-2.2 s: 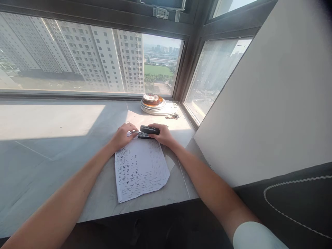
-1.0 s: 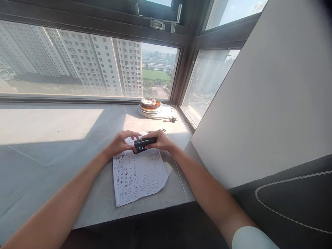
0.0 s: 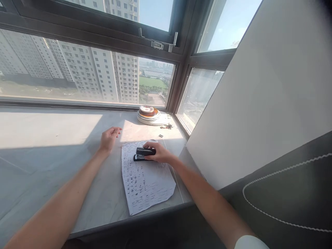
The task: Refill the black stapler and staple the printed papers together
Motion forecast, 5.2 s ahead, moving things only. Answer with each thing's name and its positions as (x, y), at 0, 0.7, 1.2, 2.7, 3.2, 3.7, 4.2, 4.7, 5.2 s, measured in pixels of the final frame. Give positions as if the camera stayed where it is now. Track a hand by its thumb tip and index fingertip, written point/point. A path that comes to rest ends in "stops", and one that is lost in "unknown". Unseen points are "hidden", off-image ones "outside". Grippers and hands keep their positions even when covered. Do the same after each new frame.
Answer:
black stapler: (145, 154) (153, 154) (153, 154) (143, 155) (159, 130) (158, 134) (158, 140) (155, 142) (152, 143)
white printed papers: (146, 177) (146, 177) (146, 177) (146, 177) (143, 171) (142, 168) (141, 172) (142, 173) (142, 177)
left hand: (119, 129)/(122, 132) (101, 140)/(102, 138) (37, 165)/(42, 158) (137, 140)/(137, 141) (134, 139)/(137, 140) (130, 141)/(135, 138) (138, 138)/(135, 140) (140, 139)/(137, 141) (141, 140)/(137, 145)
right hand: (145, 159)/(144, 151) (151, 142)/(149, 136) (97, 149)/(97, 141) (137, 151)/(139, 149) (159, 130)/(156, 126) (156, 135)/(155, 134) (154, 133)/(160, 140) (153, 133)/(157, 143) (149, 135)/(153, 144)

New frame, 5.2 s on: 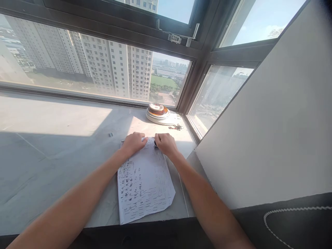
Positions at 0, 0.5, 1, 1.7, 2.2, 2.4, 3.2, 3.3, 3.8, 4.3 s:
black stapler: (158, 142) (159, 142) (160, 143) (160, 140) (167, 140) (170, 137) (147, 148) (145, 148) (149, 146) (149, 141)
white printed papers: (145, 181) (146, 180) (146, 181) (143, 176) (145, 171) (147, 167) stops
left hand: (147, 138)/(143, 143) (146, 138)/(142, 144) (146, 138)/(141, 143) (146, 137)/(145, 138) (147, 142)/(148, 140) (148, 142)/(151, 138) (142, 137)/(146, 137) (140, 135)/(144, 136) (139, 134)/(143, 135) (138, 126)/(142, 132)
right hand: (156, 134)/(160, 145) (155, 136)/(156, 146) (154, 136)/(156, 146) (156, 132)/(160, 139) (167, 129)/(170, 140) (173, 126)/(172, 139) (146, 136)/(150, 146) (142, 135)/(148, 145) (152, 139)/(151, 144) (155, 132)/(151, 138)

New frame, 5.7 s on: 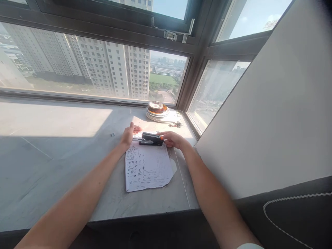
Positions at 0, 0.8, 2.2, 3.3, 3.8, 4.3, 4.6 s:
black stapler: (151, 140) (148, 132) (149, 146) stops
left hand: (132, 121)/(141, 130) (130, 119)/(141, 123) (142, 126)/(144, 122) (147, 134)/(147, 128) stops
right hand: (162, 140)/(156, 136) (153, 136)/(147, 132) (151, 139)/(149, 136) (146, 140)/(141, 135) (148, 135)/(142, 133) (173, 130)/(171, 129) (174, 135)/(172, 133)

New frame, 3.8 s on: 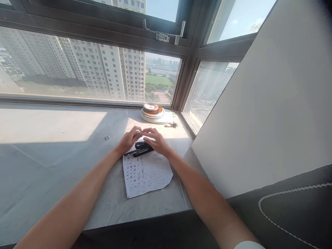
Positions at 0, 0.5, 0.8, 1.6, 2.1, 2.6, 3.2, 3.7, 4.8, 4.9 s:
black stapler: (144, 148) (144, 148) (144, 148) (144, 149) (146, 141) (149, 138) (149, 139) (149, 138) (155, 134) (156, 134)
small strip of staples: (106, 138) (106, 138) (106, 138) hidden hidden (130, 126) (135, 129) (137, 138) hidden hidden
left hand: (143, 136)/(142, 132) (142, 135)/(141, 132) (141, 135)/(141, 132) (117, 137)/(111, 136) (114, 133)/(115, 131) (129, 129)/(131, 127) (134, 130)/(137, 130) (140, 139)/(141, 139) (141, 139)/(144, 137) (142, 140)/(144, 136)
right hand: (143, 137)/(138, 135) (169, 131)/(167, 130) (170, 136)/(168, 134) (142, 149)/(143, 144) (145, 143)/(147, 140) (148, 139)/(150, 137) (148, 140)/(150, 137) (148, 140)/(150, 137) (155, 133)/(153, 128) (154, 134)/(152, 129)

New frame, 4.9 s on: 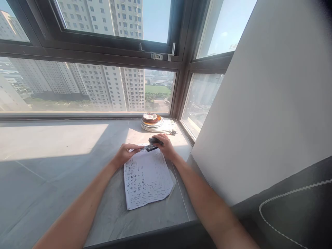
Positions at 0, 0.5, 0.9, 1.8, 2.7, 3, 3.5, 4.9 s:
black stapler: (155, 143) (145, 151) (142, 153) (106, 172) (106, 172) (106, 172) (106, 172) (139, 159)
left hand: (142, 150)/(144, 146) (143, 152)/(144, 152) (121, 134)/(127, 138) (125, 135)/(129, 140) (42, 146)/(57, 154) (57, 141)/(66, 150) (103, 133)/(97, 144) (136, 140)/(132, 149)
right hand: (154, 142)/(151, 138) (144, 149)/(141, 145) (140, 155)/(139, 148) (173, 144)/(171, 142) (122, 154)/(116, 148) (120, 152)/(112, 149) (153, 149)/(144, 145) (138, 161)/(137, 156)

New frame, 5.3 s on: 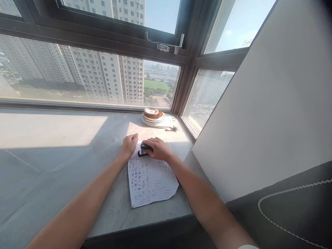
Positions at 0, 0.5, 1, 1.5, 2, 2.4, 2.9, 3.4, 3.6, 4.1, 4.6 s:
black stapler: (146, 149) (161, 132) (162, 139) (161, 141) (161, 141) (161, 142) (160, 142) (158, 143) (158, 143) (157, 143) (162, 145)
white printed papers: (151, 176) (150, 172) (149, 167) (149, 169) (148, 169) (148, 169) (148, 170) stops
left hand: (137, 134)/(134, 143) (134, 141)/(136, 142) (129, 139)/(132, 139) (151, 145)/(152, 142) (153, 151)/(160, 149) (153, 152)/(161, 153) (149, 152)/(161, 153) (148, 152)/(162, 152) (147, 153)/(162, 153) (148, 153)/(161, 153) (148, 153)/(159, 154)
right hand: (144, 151)/(142, 144) (161, 133)/(159, 126) (160, 139)/(158, 137) (157, 135)/(163, 143) (159, 135)/(163, 143) (159, 135)/(162, 144) (159, 136)/(162, 145) (158, 138)/(160, 146) (158, 137)/(159, 146) (157, 139)/(158, 146) (155, 140)/(156, 143)

